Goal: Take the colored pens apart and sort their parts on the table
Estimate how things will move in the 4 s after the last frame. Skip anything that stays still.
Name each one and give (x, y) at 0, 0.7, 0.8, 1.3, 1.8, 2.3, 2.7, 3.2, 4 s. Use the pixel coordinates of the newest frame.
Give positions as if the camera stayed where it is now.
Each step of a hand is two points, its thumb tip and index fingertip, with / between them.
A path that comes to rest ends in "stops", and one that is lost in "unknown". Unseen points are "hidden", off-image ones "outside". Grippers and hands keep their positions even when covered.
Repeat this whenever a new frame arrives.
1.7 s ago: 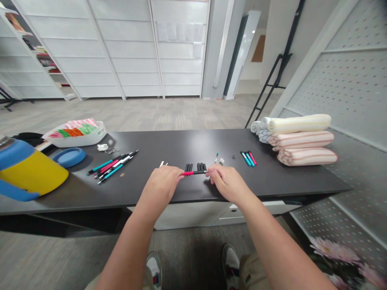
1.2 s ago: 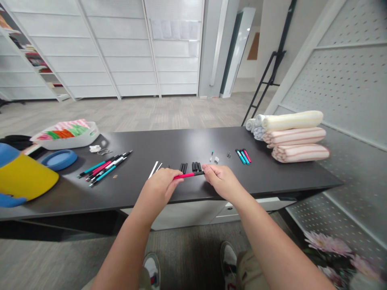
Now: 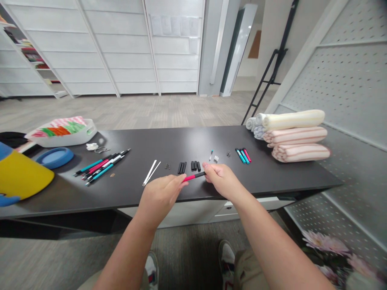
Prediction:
small metal pen tip: hidden hidden hidden (207, 175) (205, 175) (231, 167) (232, 160) (231, 157) (230, 156)
left hand: (184, 186)/(187, 177) (182, 181)/(184, 185) stops
right hand: (203, 164)/(213, 181) (201, 176)/(202, 180) (202, 179)/(202, 180) (203, 179)/(203, 177) (203, 179)/(202, 176) (232, 167)/(230, 168) (234, 162)/(234, 157) (235, 158)/(237, 157) (234, 159)/(233, 155)

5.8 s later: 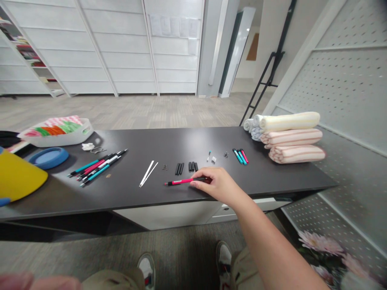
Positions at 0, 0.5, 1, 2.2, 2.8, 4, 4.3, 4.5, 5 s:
pink pen barrel: (180, 182) (181, 184) (189, 185) (185, 195) (182, 198) (183, 199) (181, 200) (180, 200) (160, 193)
black rubber pen grip: (199, 180) (199, 181) (200, 183) (195, 190) (193, 193) (196, 192) (195, 194) (194, 193) (202, 167)
right hand: (192, 184)/(191, 182) (191, 186)/(191, 183) (191, 188)/(191, 186) (193, 195)/(192, 190) (193, 195)/(192, 192) (193, 200)/(188, 194) (193, 200)/(189, 193) (193, 199)/(189, 193) (204, 168)/(199, 166)

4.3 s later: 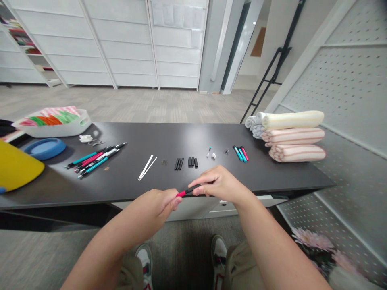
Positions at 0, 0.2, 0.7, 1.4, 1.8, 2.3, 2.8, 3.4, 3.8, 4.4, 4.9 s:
pink pen barrel: (180, 195) (179, 194) (159, 187) (168, 167) (165, 167) (181, 177) (182, 178) (182, 180) (184, 178) (184, 181) (189, 181)
black rubber pen grip: (194, 188) (194, 188) (203, 162) (205, 163) (199, 162) stops
black pen front tube: hidden hidden (169, 179) (175, 157) (171, 155) (188, 176) (190, 178) (190, 179) (193, 176) (193, 179) (197, 179)
left hand: (181, 199)/(171, 212) (181, 198)/(170, 212) (161, 194)/(156, 207) (172, 170)/(171, 181) (170, 170)/(171, 177) (179, 180)/(179, 178) (181, 182)/(181, 180) (183, 183)/(180, 185) (182, 183)/(182, 175) (183, 185)/(178, 188) (184, 185)/(187, 178)
right hand: (192, 195)/(189, 188) (193, 194)/(189, 188) (204, 164)/(199, 162) (202, 166)/(203, 163) (200, 166)/(199, 162) (193, 174)/(193, 179) (192, 175)/(193, 184) (192, 177)/(192, 186) (194, 173)/(206, 186) (194, 176)/(206, 187) (194, 174)/(211, 183)

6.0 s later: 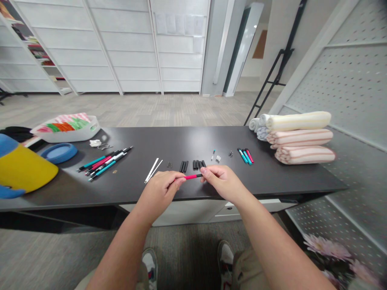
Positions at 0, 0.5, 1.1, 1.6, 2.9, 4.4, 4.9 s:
pink pen barrel: (189, 177) (187, 178) (184, 179) (185, 179) (182, 176) (171, 171) (168, 172)
black pen front tube: (200, 176) (197, 177) (201, 174) (200, 178) (209, 168) (201, 171) (199, 178)
white ink refill: hidden hidden hidden hidden (196, 172) (176, 160) (175, 160)
left hand: (184, 180)/(186, 181) (182, 180)/(184, 182) (183, 179)/(182, 179) (181, 178)/(182, 182) (178, 177)/(175, 179) (173, 171)/(175, 179) (172, 170)/(176, 173)
right hand: (201, 170)/(204, 184) (198, 176)/(200, 185) (199, 178)/(198, 177) (198, 179)/(198, 181) (203, 171)/(204, 169) (198, 174)/(198, 172) (196, 179)/(195, 175)

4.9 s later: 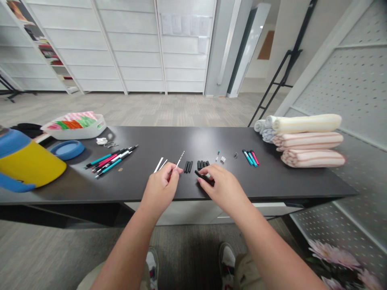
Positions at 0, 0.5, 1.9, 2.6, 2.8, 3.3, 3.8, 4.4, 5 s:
pink pen barrel: (174, 172) (176, 171) (176, 171) hidden hidden hidden hidden (182, 187) (175, 181)
black pen front tube: (204, 178) (201, 183) (190, 171) (190, 165) stops
white ink refill: (180, 160) (182, 160) (182, 160) (182, 160) (182, 160) (182, 159) (182, 160) (195, 177) (187, 167)
small pen spring: (183, 153) (184, 154) (185, 155) (185, 154) (185, 154) (185, 154) (185, 154) (202, 172) (228, 152)
left hand: (177, 169)/(181, 173) (179, 170)/(181, 175) (180, 170)/(181, 177) (180, 169)/(181, 177) (180, 169)/(181, 176) (179, 169)/(181, 176) (180, 170)/(183, 174) (189, 183)/(193, 185) (182, 177)/(185, 182)
right hand: (201, 179)/(199, 175) (199, 183)/(194, 180) (191, 179)/(186, 169) (192, 177)/(189, 171) (192, 178)/(188, 173) (206, 173)/(197, 164) (204, 173)/(196, 168) (200, 174)/(199, 175) (231, 154)/(227, 154)

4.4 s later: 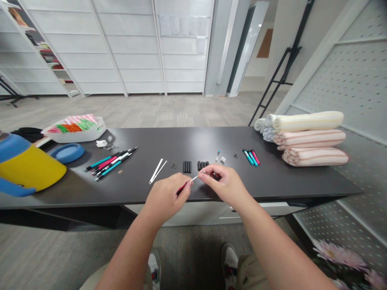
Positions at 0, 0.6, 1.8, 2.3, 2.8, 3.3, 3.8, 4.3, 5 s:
pink pen barrel: (181, 188) (175, 183) (161, 174) (161, 174) (160, 174) (159, 174) (160, 173) (173, 172) (147, 172)
white ink refill: (195, 178) (187, 168) (163, 152) (163, 151) (163, 151) (162, 152) (162, 152) (179, 159) (191, 162)
small pen spring: (201, 173) (227, 152) (175, 168) stops
left hand: (189, 185)/(193, 187) (182, 178)/(185, 183) (166, 160)/(170, 164) (164, 159)/(169, 163) (165, 159)/(169, 163) (164, 160)/(168, 163) (164, 160)/(168, 164) (177, 168)/(179, 177) (151, 159)/(155, 162)
right hand: (200, 175)/(199, 176) (231, 154)/(227, 155) (177, 170)/(178, 169) (177, 169)/(175, 169) (180, 170)/(175, 166) (180, 171)/(174, 167) (183, 168)/(178, 165) (180, 163)/(178, 162) (191, 164)/(188, 163)

